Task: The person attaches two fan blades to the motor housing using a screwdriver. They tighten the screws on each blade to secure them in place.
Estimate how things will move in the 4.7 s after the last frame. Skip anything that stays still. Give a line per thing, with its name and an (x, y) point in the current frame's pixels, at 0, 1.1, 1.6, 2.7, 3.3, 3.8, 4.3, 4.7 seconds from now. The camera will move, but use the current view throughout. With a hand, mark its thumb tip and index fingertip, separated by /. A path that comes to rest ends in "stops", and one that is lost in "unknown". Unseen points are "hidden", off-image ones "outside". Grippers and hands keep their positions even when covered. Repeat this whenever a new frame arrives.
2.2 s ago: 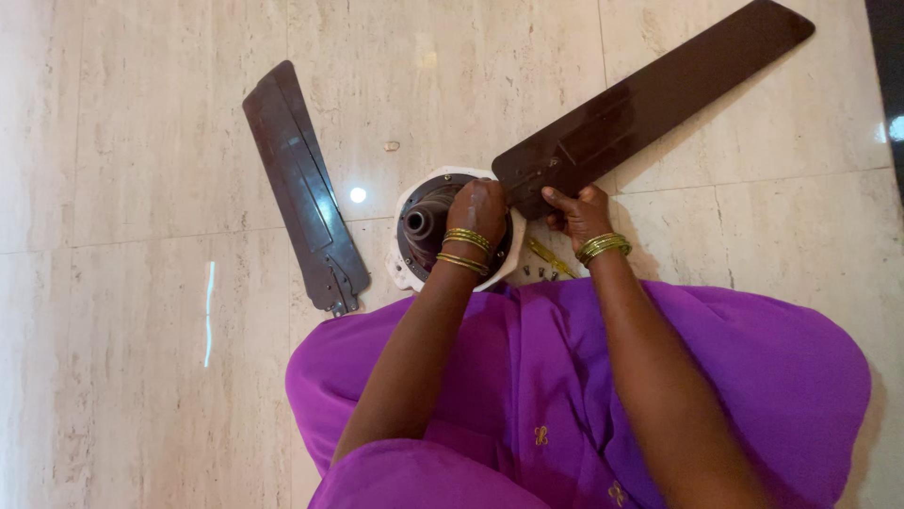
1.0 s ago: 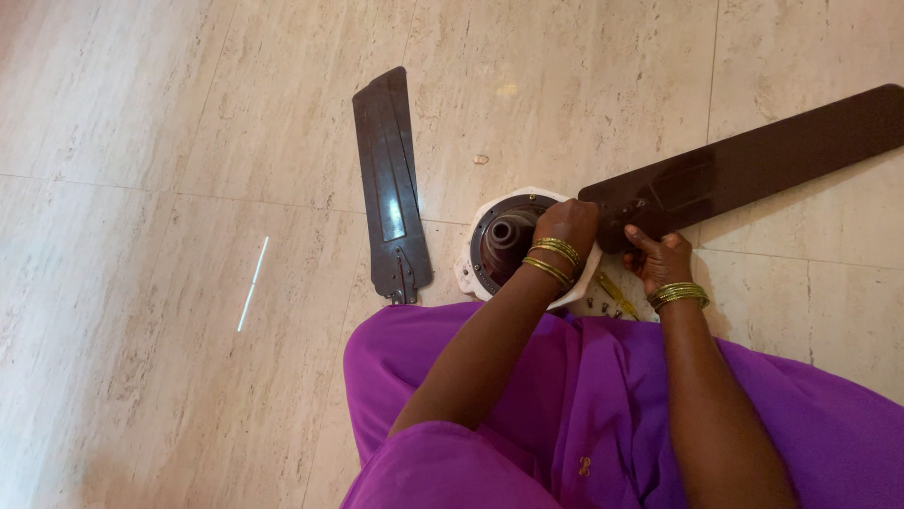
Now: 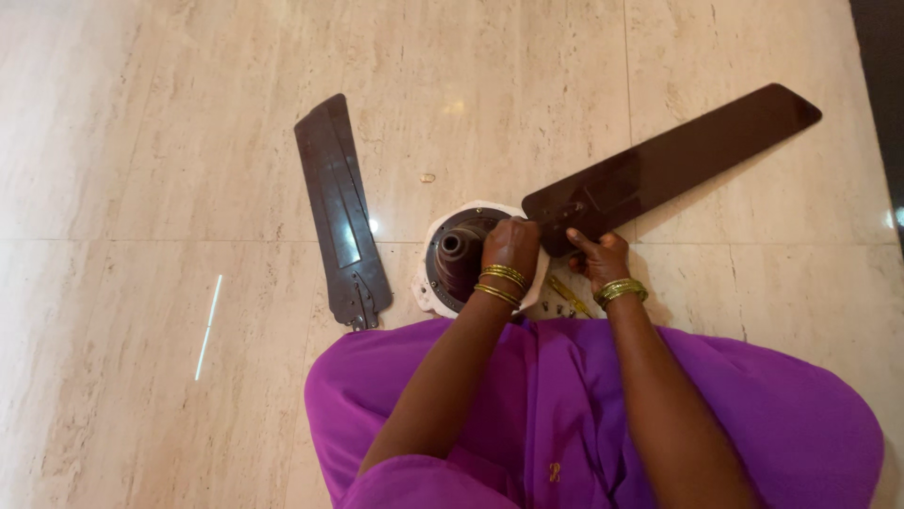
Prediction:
yellow-handled screwdriver: (566, 294) (564, 280) (558, 280) (594, 257) (598, 255) (608, 217) (574, 229) (571, 238)
dark brown fan blade: (671, 165) (651, 176) stops
left hand: (524, 240)/(526, 241) (532, 236)/(531, 238) (529, 233)/(530, 233) (532, 233)/(534, 232) (529, 309)/(530, 296) (530, 326)/(521, 317) (528, 318)/(522, 312) (525, 319)/(522, 313)
right hand: (569, 230)/(577, 232) (563, 290)/(575, 273) (559, 291)/(566, 281) (588, 252)/(597, 246) (593, 247)/(602, 240) (597, 210)/(612, 196) (564, 226)/(568, 204) (556, 236)/(556, 215)

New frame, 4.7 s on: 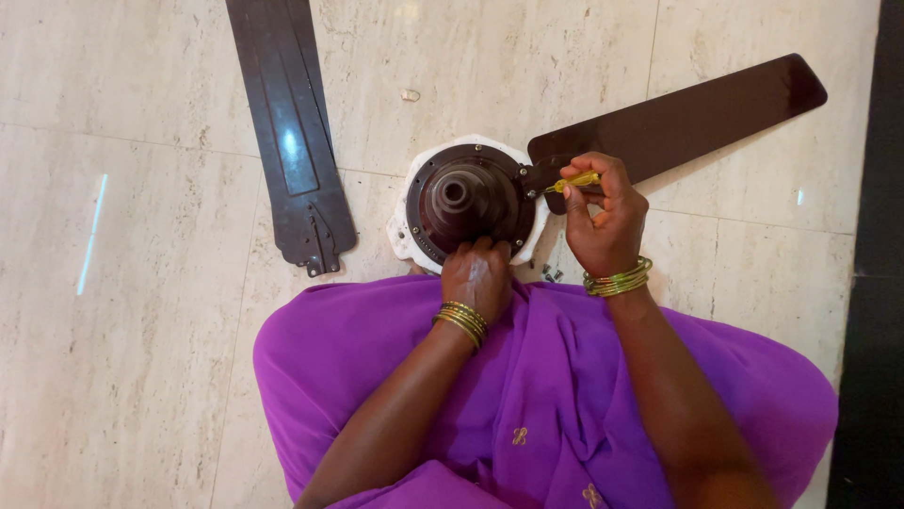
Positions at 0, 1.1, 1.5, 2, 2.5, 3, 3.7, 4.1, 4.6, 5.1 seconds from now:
yellow-handled screwdriver: (573, 182) (563, 188) (561, 190) (559, 189) (562, 192) (572, 185) (560, 205) (557, 207) (546, 208) (546, 209)
right hand: (567, 184)/(575, 160) (558, 189)/(562, 165) (552, 191)/(553, 168) (547, 189)/(556, 163) (551, 190)/(558, 169) (567, 180)/(577, 162) (539, 198)/(544, 189) (534, 199)/(538, 192) stops

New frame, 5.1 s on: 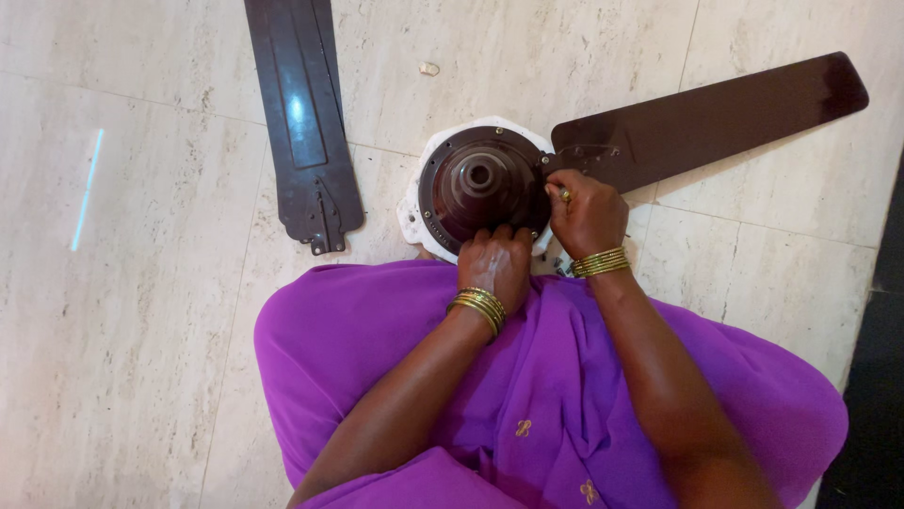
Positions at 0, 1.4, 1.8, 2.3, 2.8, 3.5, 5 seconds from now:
yellow-handled screwdriver: (565, 195) (560, 190) (584, 184) (567, 187) (568, 190) (568, 187) (601, 161)
right hand: (549, 186)/(553, 179) (537, 176)/(560, 191) (559, 177)/(560, 168) (540, 178)/(555, 176) (545, 182)/(551, 175) (543, 179)/(555, 174) (594, 163)/(614, 132)

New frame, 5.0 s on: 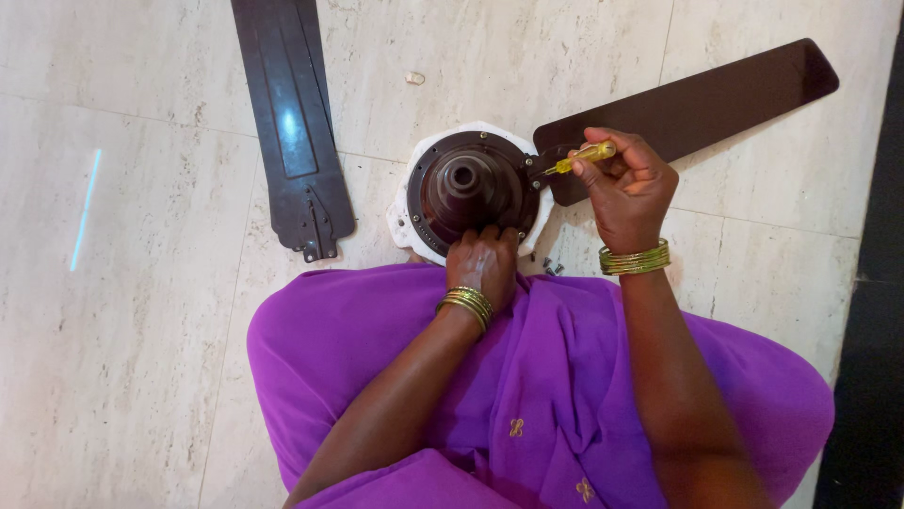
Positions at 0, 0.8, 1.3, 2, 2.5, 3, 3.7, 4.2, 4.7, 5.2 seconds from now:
yellow-handled screwdriver: (581, 158) (572, 174) (571, 174) (562, 181) (560, 177) (564, 165) (553, 171) stops
right hand: (574, 161)/(591, 130) (568, 177)/(571, 152) (570, 178)/(571, 152) (569, 182)/(562, 146) (560, 176)/(562, 143) (562, 167)/(577, 128) (551, 172)/(560, 135) (555, 167)/(558, 127) (562, 166)/(564, 134) (564, 162)/(563, 129)

